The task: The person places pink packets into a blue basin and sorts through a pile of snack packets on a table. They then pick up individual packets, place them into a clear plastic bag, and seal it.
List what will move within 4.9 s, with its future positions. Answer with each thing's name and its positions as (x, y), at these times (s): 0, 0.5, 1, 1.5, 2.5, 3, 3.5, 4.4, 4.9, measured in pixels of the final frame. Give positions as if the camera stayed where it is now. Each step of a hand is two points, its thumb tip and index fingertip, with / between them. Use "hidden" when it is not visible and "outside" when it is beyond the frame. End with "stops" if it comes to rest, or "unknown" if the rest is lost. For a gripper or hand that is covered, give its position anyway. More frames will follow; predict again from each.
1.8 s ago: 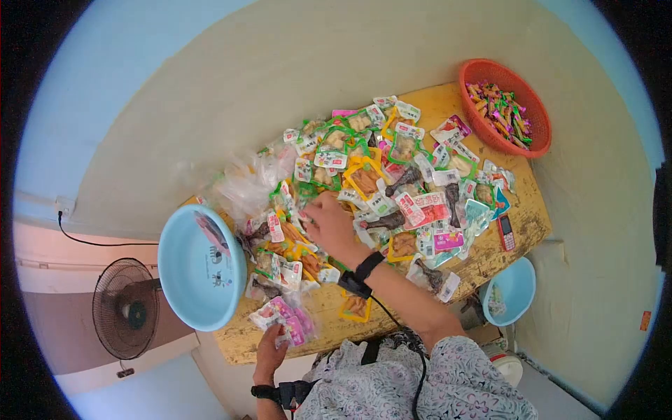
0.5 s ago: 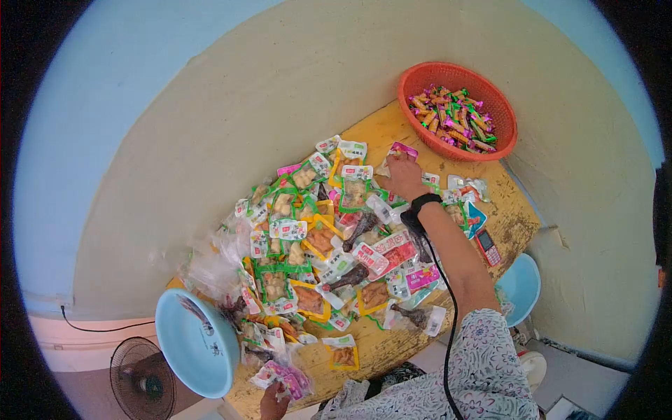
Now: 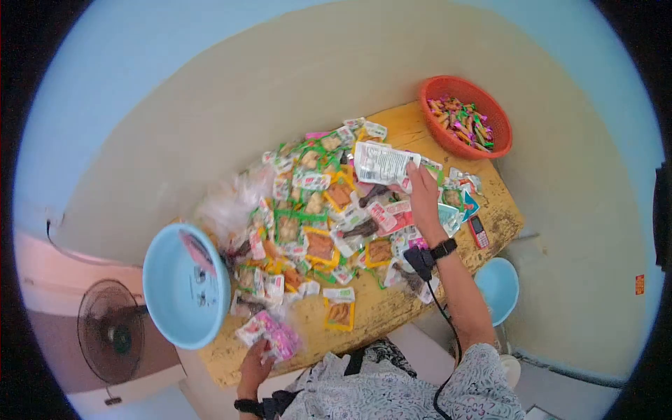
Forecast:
clear plastic zip bag with pink snack packets: (271, 334) (249, 358) (249, 358) (249, 358) (255, 348) (253, 354) (259, 347) (271, 338) (274, 340)
pink and white snack packet: (385, 165) (226, 378) (241, 404) (312, 347) (298, 334) (259, 340) (247, 348) hidden hidden
left hand: (274, 359)/(265, 343) (226, 372)/(249, 355) (263, 404)/(261, 387) (259, 388)/(256, 372) (288, 343)/(282, 340) (284, 349)/(280, 347) (258, 358)/(248, 344) (265, 342)/(244, 330) (266, 345)/(247, 332)
right hand: (413, 165)/(401, 166) (265, 373)/(247, 367) (249, 394)/(244, 377) (327, 340)/(325, 335) (313, 323)/(309, 319) (281, 326)/(276, 323) (269, 330)/(265, 321) (297, 328)/(296, 331) (300, 332)/(301, 329)

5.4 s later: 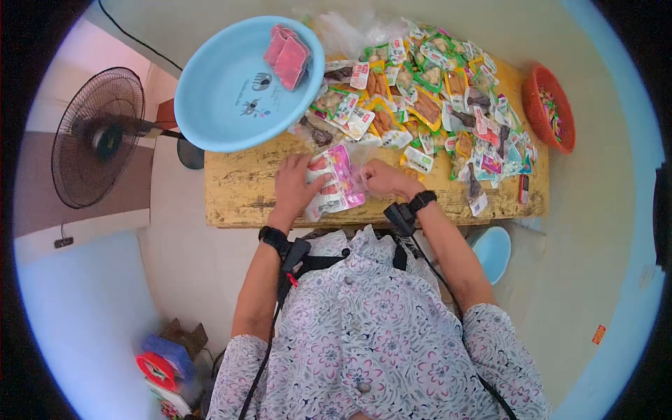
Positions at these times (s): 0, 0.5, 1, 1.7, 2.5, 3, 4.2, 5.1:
clear plastic zip bag with pink snack packets: (337, 181) (341, 183) (340, 181) (340, 182) (343, 182) (347, 179) (357, 177) (328, 178)
pink and white snack packet: hidden hidden hidden hidden hidden hidden (482, 107) (365, 215)
left hand: (326, 177)/(310, 156) (329, 178)/(314, 153) (343, 191)/(346, 157) (341, 193)/(345, 163) (340, 196)/(345, 164) (342, 188)/(348, 151) (354, 184)/(350, 141) (350, 229)/(353, 218)
right hand: (362, 187)/(361, 186) (361, 189)/(361, 185) (358, 189)/(355, 186) (360, 193)/(358, 187) (512, 127)/(511, 125) (511, 119)/(513, 116) (498, 124)/(496, 121) (391, 208)/(386, 197)

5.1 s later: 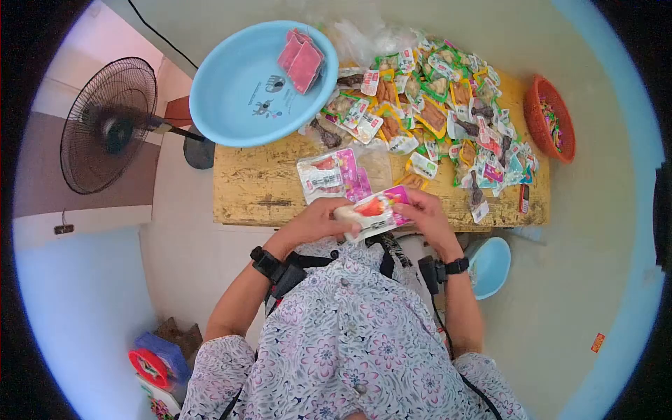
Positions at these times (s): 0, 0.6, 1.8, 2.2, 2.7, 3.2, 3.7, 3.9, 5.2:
pink and white snack packet: (373, 213) (410, 181) (334, 196) (345, 194) (333, 197) (334, 197) (332, 196) (341, 198) hidden
pink and white snack packet: (366, 128) (366, 128) (366, 128) (366, 128) (366, 128) (366, 128) (358, 134) (372, 142) (414, 195)
left hand: (358, 226)/(360, 216) (364, 198)/(356, 193) (388, 183)/(380, 181) (313, 188)/(300, 173) (321, 201)/(305, 187) (318, 201)/(302, 187) (313, 199)/(291, 184) (330, 194)/(321, 179) (395, 204)/(379, 194)
right hand: (397, 207)/(393, 197) (430, 187)/(427, 179) (377, 195)/(365, 182) (369, 197)/(364, 190) (354, 202)/(350, 195) (386, 134)/(389, 135) (369, 142)/(376, 139) (385, 154)/(387, 153) (428, 203)/(428, 195)

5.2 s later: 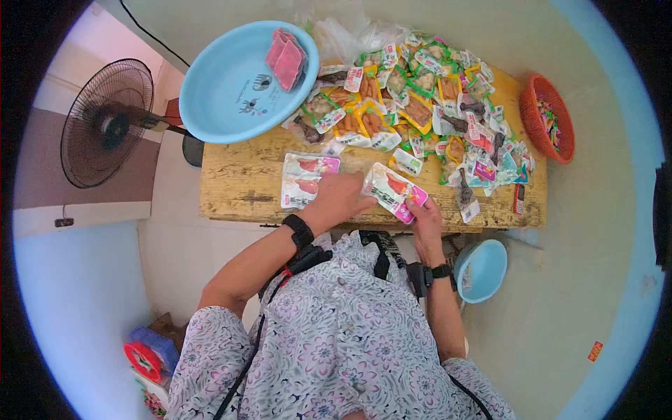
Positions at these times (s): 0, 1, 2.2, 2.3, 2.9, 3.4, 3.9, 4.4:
clear plastic zip bag with pink snack packets: (317, 180) (316, 179) (324, 176) (325, 177) (327, 175) (329, 171) (282, 165) (289, 164)
pink and white snack packet: (395, 192) (323, 171) (315, 168) (317, 167) (322, 165) (319, 160) hidden hidden
left hand: (371, 200)/(355, 190) (365, 195)/(364, 186) (304, 197)/(288, 158) (307, 190)/(288, 155) (323, 175)/(305, 145) (320, 174)/(295, 149) (288, 189)/(269, 161) (300, 190)/(287, 156)
right hand: (409, 200)/(410, 192) (349, 178)/(339, 166) (360, 180)/(359, 176) (358, 189)/(360, 189) (342, 202)/(345, 205) (353, 178)/(365, 164) (300, 173)/(300, 167) (304, 156)/(306, 151)

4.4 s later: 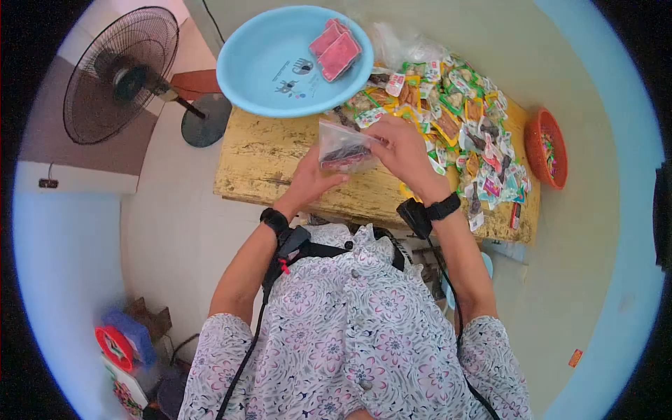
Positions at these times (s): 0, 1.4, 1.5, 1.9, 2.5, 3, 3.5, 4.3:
clear plastic zip bag with pink snack packets: (345, 149) (359, 165) (360, 165) (358, 162) (355, 162) (350, 165) (357, 168) (366, 169)
left hand: (347, 178)/(338, 142) (356, 182)/(357, 164) (363, 187)/(362, 164) (352, 190)/(348, 158) (346, 189)/(345, 161) (345, 191)/(347, 161) (354, 185)/(350, 147) (356, 174)/(359, 159)
right hand: (371, 144)/(372, 139) (375, 178)/(383, 157) (380, 184)/(383, 157) (372, 187)/(373, 158) (383, 176)/(376, 155) (376, 172)/(374, 151) (387, 158)/(384, 152) (404, 168)/(405, 156)

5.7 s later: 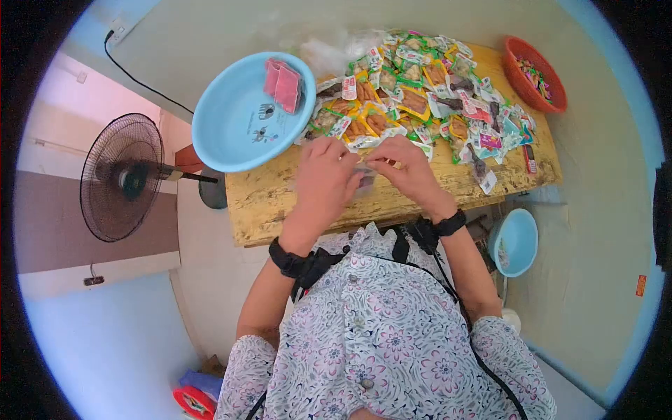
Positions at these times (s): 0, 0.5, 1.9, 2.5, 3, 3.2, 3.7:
clear plastic zip bag with pink snack packets: (362, 178) (346, 182) (342, 184) (343, 176) (346, 187) (356, 188) (341, 187)
left hand: (359, 175)/(356, 159) (314, 179)/(311, 174) (308, 189)/(310, 179) (305, 175)/(311, 170) (309, 173)/(302, 146) (341, 189)/(346, 161) (339, 198)/(338, 153)
right hand: (374, 165)/(373, 160) (379, 165)/(380, 159) (383, 165)/(379, 162) (375, 152)/(376, 156) (369, 171)/(372, 171) (368, 172)/(372, 170) (352, 198)/(350, 178)

